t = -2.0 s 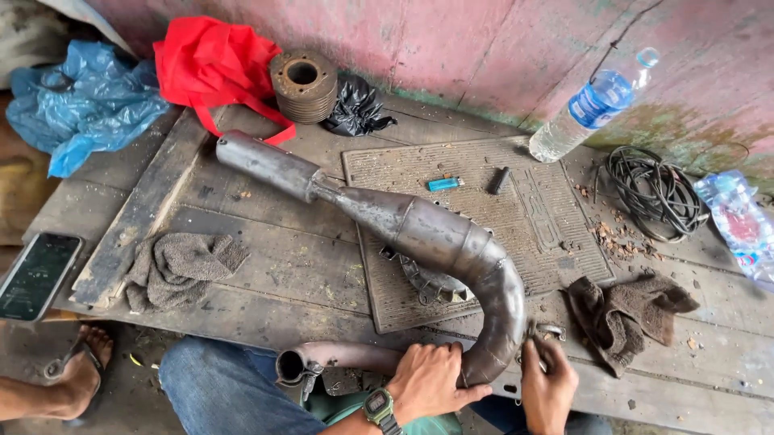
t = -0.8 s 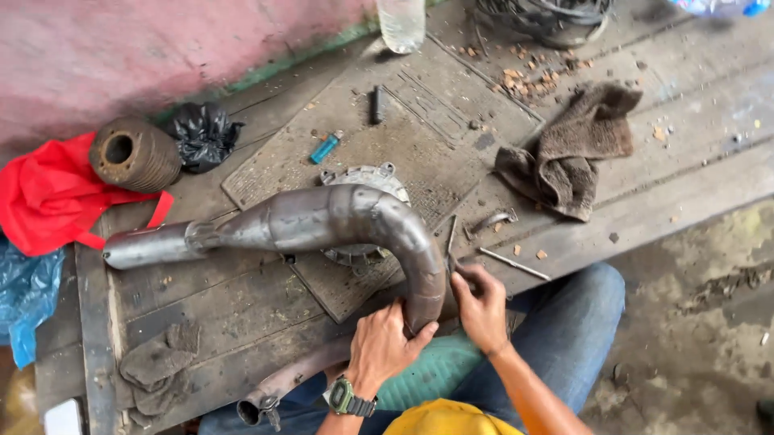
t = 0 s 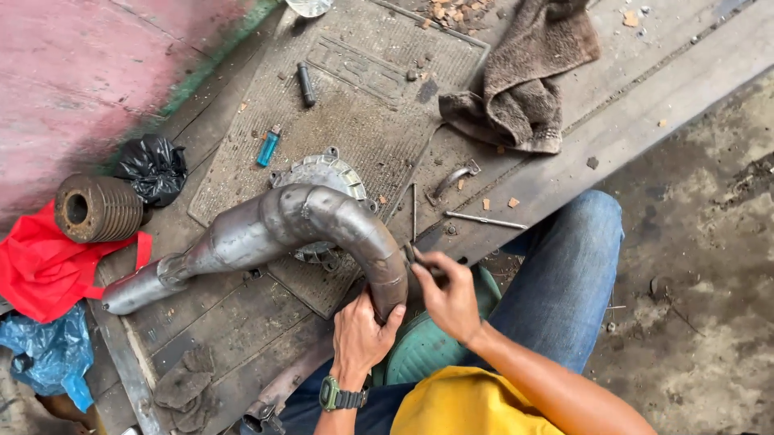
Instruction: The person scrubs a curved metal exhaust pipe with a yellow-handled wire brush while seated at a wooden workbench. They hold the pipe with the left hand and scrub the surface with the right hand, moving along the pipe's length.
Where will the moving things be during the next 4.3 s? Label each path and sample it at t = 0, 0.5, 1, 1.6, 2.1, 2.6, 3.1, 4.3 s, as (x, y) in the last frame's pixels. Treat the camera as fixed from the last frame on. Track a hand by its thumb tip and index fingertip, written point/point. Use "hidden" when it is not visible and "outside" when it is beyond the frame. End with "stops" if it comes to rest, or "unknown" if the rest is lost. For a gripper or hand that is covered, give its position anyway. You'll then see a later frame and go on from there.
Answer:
yellow-handled wire brush: (423, 263) (429, 293) (425, 293) (431, 311) (416, 267) (423, 314) (412, 266) (400, 230)
right hand: (414, 268)/(411, 262) (418, 294)/(416, 290) (416, 292)/(416, 285) (423, 306)/(420, 292) (425, 279)/(412, 262) (426, 307)/(416, 296) (426, 278)/(406, 260) (393, 237)/(390, 231)

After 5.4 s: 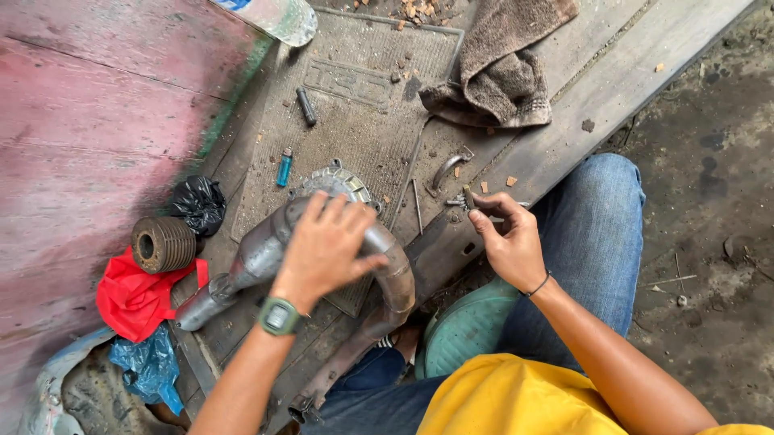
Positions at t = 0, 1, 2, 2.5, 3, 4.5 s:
curved metal exhaust pipe: (266, 247) (256, 253) (285, 237) (262, 251) (257, 261) (258, 267)
yellow-handled wire brush: (479, 209) (453, 226) (390, 236) (319, 192) (314, 203) (310, 214)
left hand: (396, 270)/(377, 223) (358, 233)/(338, 201) (230, 263)/(241, 249) (279, 370)/(293, 351) (291, 377)/(301, 407) (284, 381)/(307, 403)
right hand: (474, 212)/(473, 205) (447, 232)/(444, 216) (382, 244)/(382, 224) (314, 232)/(319, 216) (321, 229)/(318, 220) (319, 243)/(319, 219)

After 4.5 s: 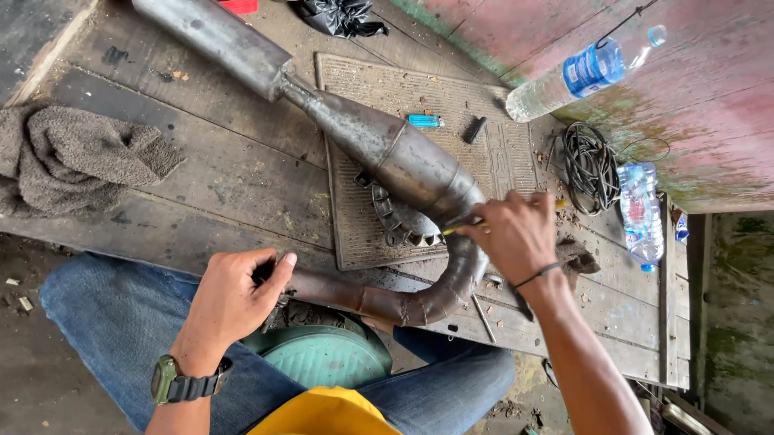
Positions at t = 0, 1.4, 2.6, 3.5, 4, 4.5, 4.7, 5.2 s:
yellow-handled wire brush: (498, 217) (494, 200) (478, 202) (519, 239) (493, 304) (505, 311) (502, 311) (440, 308)
left hand: (286, 254)/(267, 296) (280, 294)/(283, 287) stops
right hand: (465, 229)/(480, 219) (451, 215)/(473, 198) (469, 215)/(472, 202) (537, 251)/(527, 239) (509, 307)/(495, 296) (521, 317)/(510, 308) (508, 313)/(510, 308) (436, 305)/(457, 309)

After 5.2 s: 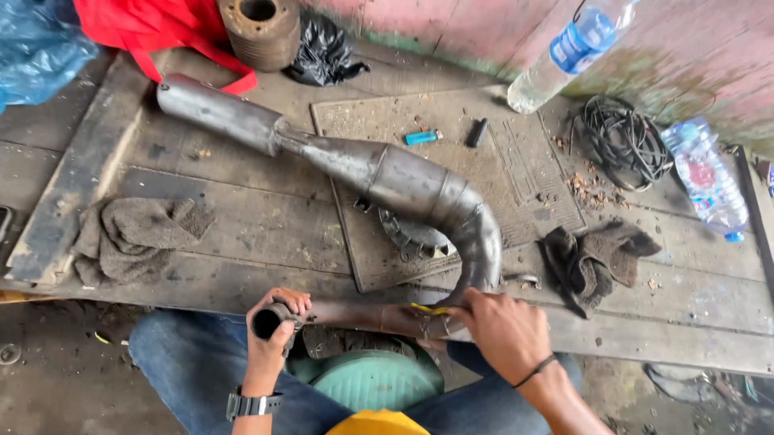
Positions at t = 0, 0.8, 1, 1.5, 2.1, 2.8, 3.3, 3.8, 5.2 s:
curved metal exhaust pipe: (409, 182) (408, 186) (409, 184) (402, 183) (402, 184) (400, 186) (398, 184) (398, 188) (391, 188)
yellow-handled wire brush: (457, 314) (422, 315) (438, 319) (431, 301) (433, 302) (430, 302) (418, 304) (428, 316) (446, 322)
right hand: (452, 311)/(476, 313) (418, 312)/(439, 309) (427, 315)/(446, 312) (432, 306)/(445, 306) (432, 307)/(445, 304) (425, 307)/(443, 307) (417, 308)/(436, 311) (418, 316)/(440, 310) (449, 334)/(457, 321)

